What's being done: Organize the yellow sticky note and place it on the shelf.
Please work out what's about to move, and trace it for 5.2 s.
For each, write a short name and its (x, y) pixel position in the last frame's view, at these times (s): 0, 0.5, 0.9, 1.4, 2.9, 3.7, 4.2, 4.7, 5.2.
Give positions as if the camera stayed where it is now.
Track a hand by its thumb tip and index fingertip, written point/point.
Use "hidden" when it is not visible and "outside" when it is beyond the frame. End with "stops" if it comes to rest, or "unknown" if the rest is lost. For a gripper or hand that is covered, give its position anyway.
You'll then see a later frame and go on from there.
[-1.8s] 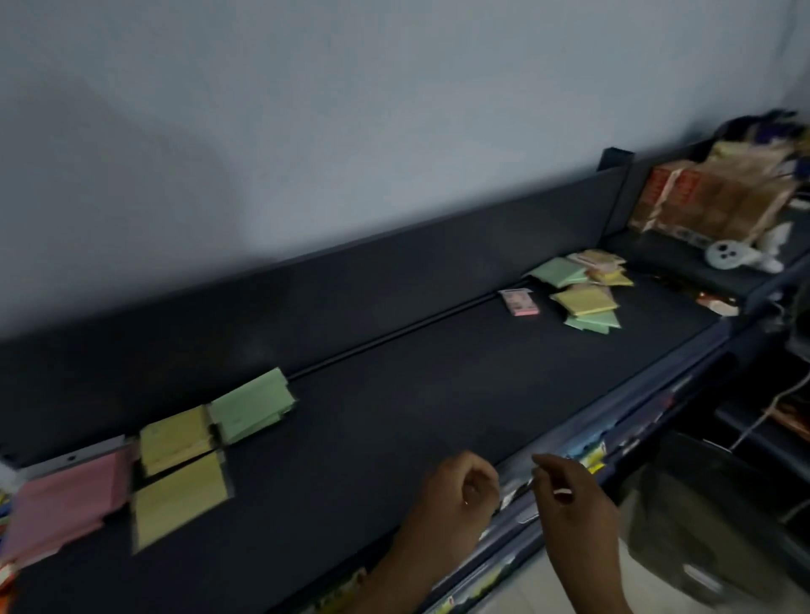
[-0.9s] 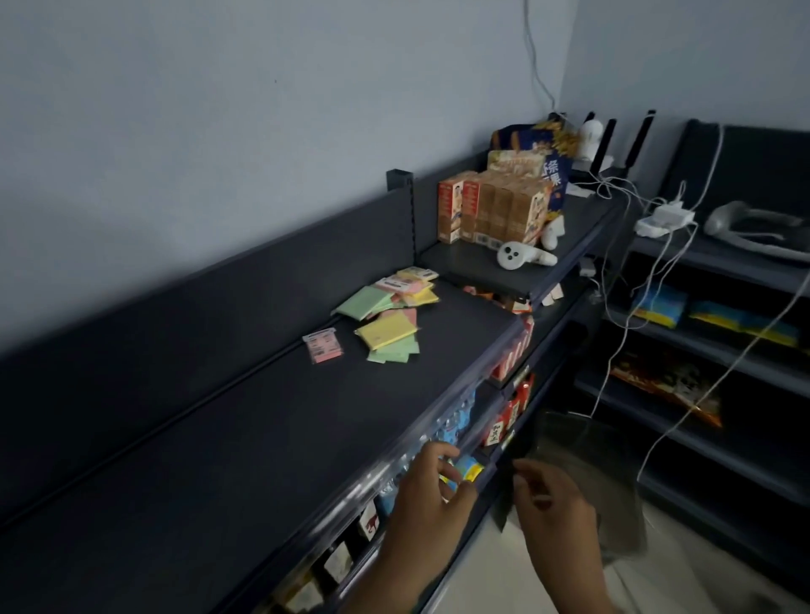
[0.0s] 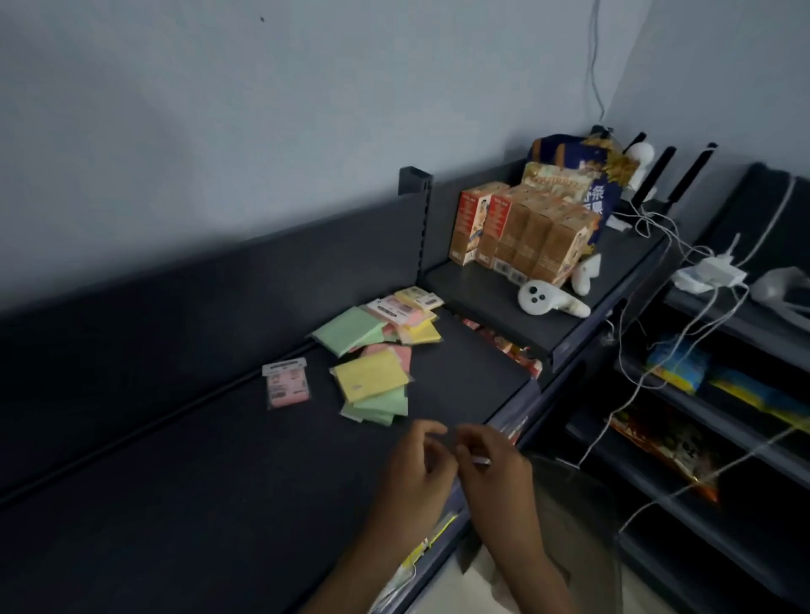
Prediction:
yellow sticky note pack: (371, 375) (371, 375) (384, 370) (391, 361) (336, 352) outside hidden hidden hidden
left hand: (448, 448)/(451, 434) (414, 384)/(418, 361) (408, 380)/(395, 333) (418, 367)/(403, 316) (347, 342)/(362, 373) outside unknown
right hand: (460, 448)/(451, 433) (423, 389)/(424, 376) (414, 388)/(409, 389) (415, 365)/(410, 372) (361, 365)/(354, 350) outside unknown

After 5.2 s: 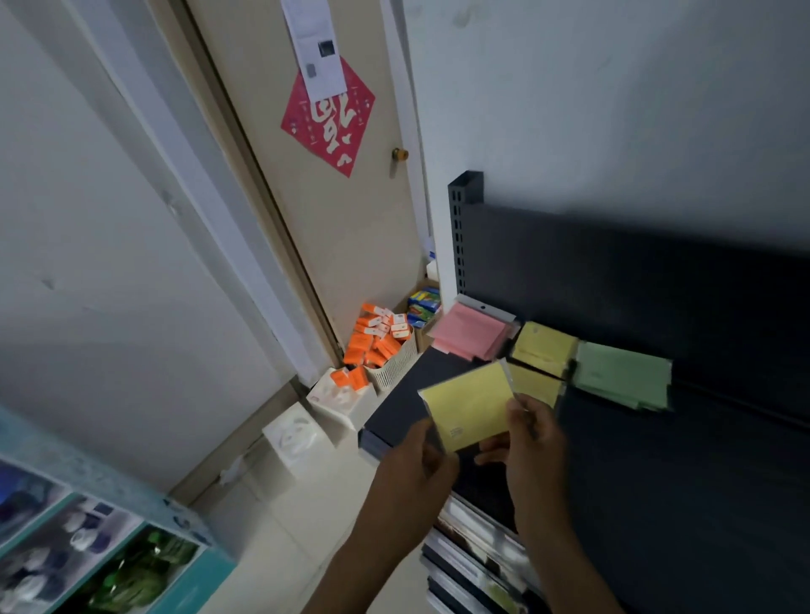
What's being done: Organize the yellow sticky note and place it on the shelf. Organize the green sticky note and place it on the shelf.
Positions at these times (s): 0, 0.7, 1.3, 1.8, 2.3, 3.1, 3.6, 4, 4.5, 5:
yellow sticky note pack: (470, 405) (512, 394) stops
left hand: (457, 453)/(452, 429) (478, 404)/(473, 410) (464, 410)/(435, 421) (580, 470)/(569, 489) outside unknown
right hand: (514, 405)/(505, 397) (551, 411)/(549, 391) (532, 432)/(530, 418) (639, 519)/(649, 511) outside unknown

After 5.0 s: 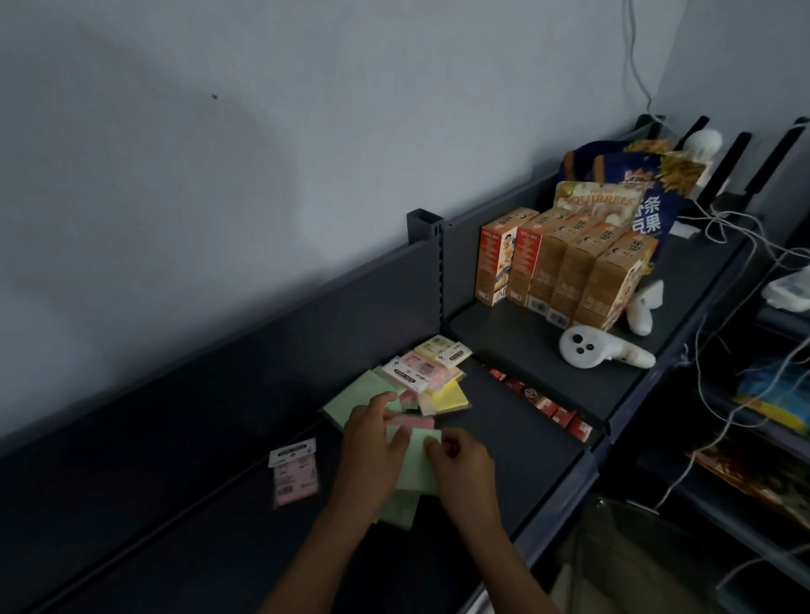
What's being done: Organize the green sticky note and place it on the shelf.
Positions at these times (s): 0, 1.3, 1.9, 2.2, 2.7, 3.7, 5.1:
green sticky note pack: (415, 458) (325, 459) outside outside hidden hidden outside
left hand: (404, 427)/(400, 391) (303, 466)/(286, 423) outside unknown
right hand: (432, 441)/(430, 443) (333, 436)/(339, 400) outside outside unknown

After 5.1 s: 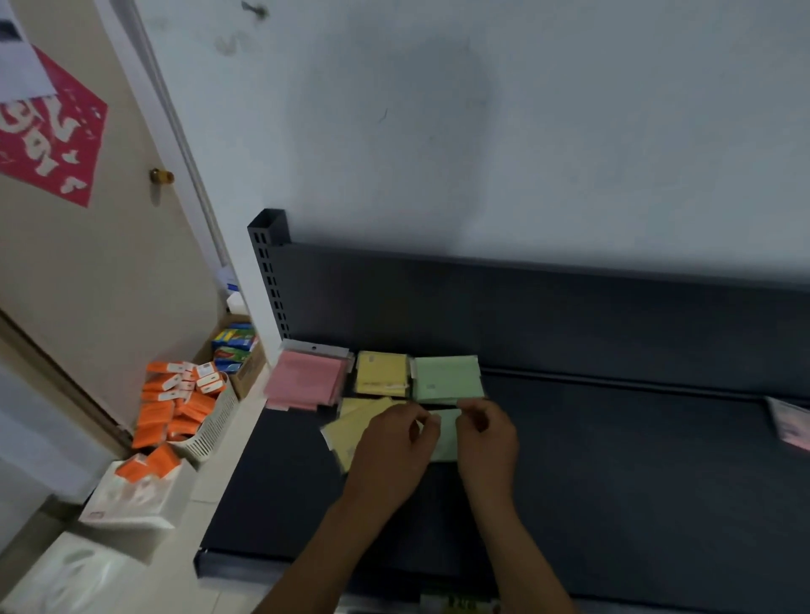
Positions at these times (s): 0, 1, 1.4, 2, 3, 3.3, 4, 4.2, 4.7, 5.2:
left hand: (437, 414)/(432, 436) (601, 460)/(595, 442) (771, 520)/(758, 495) outside outside outside outside outside outside outside
right hand: (463, 417)/(455, 403) (608, 474)/(600, 464) (780, 528)/(776, 514) outside outside outside outside outside outside outside

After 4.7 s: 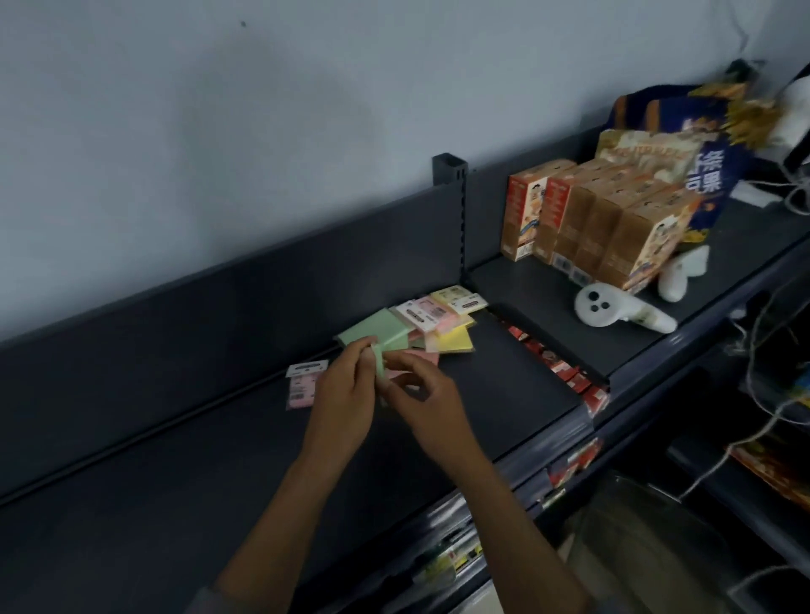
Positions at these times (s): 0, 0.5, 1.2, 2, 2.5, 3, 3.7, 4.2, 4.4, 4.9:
small green sticky note pack: (378, 363) (257, 447) (24, 554) outside outside outside outside stops
left hand: (366, 352)/(379, 339) (230, 431)/(243, 409) outside outside outside outside outside outside outside (31, 548)/(31, 535)
right hand: (383, 379)/(386, 355) (273, 459)/(257, 427) (35, 579)/(26, 543) outside outside outside outside outside outside (131, 541)/(114, 529)

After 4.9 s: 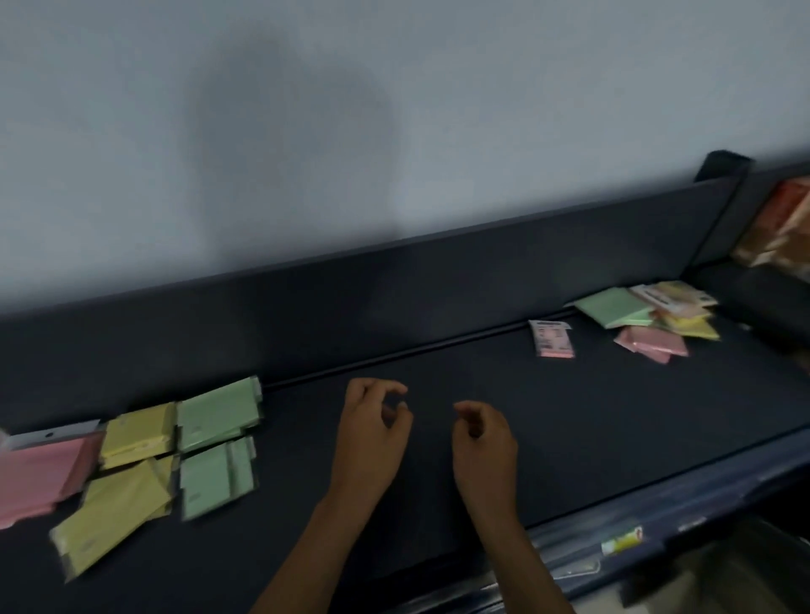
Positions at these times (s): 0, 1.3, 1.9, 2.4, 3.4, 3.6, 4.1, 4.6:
large green sticky note pack: (611, 305) (611, 305) (611, 305) (646, 273) (594, 377) (625, 383) (618, 378) (640, 360)
left hand: (403, 404)/(408, 393) (675, 357)/(678, 347) (650, 341)/(629, 314) (673, 309)/(659, 283) (640, 347)/(653, 333) (584, 358)/(595, 336) (579, 353)/(591, 357) (593, 363)/(597, 328)
right hand: (462, 421)/(455, 407) (720, 378)/(710, 365) (699, 354)/(686, 335) (692, 341)/(697, 317) (659, 365)/(652, 349) (616, 381)/(620, 365) (617, 371)/(618, 363) (647, 361)/(655, 368)

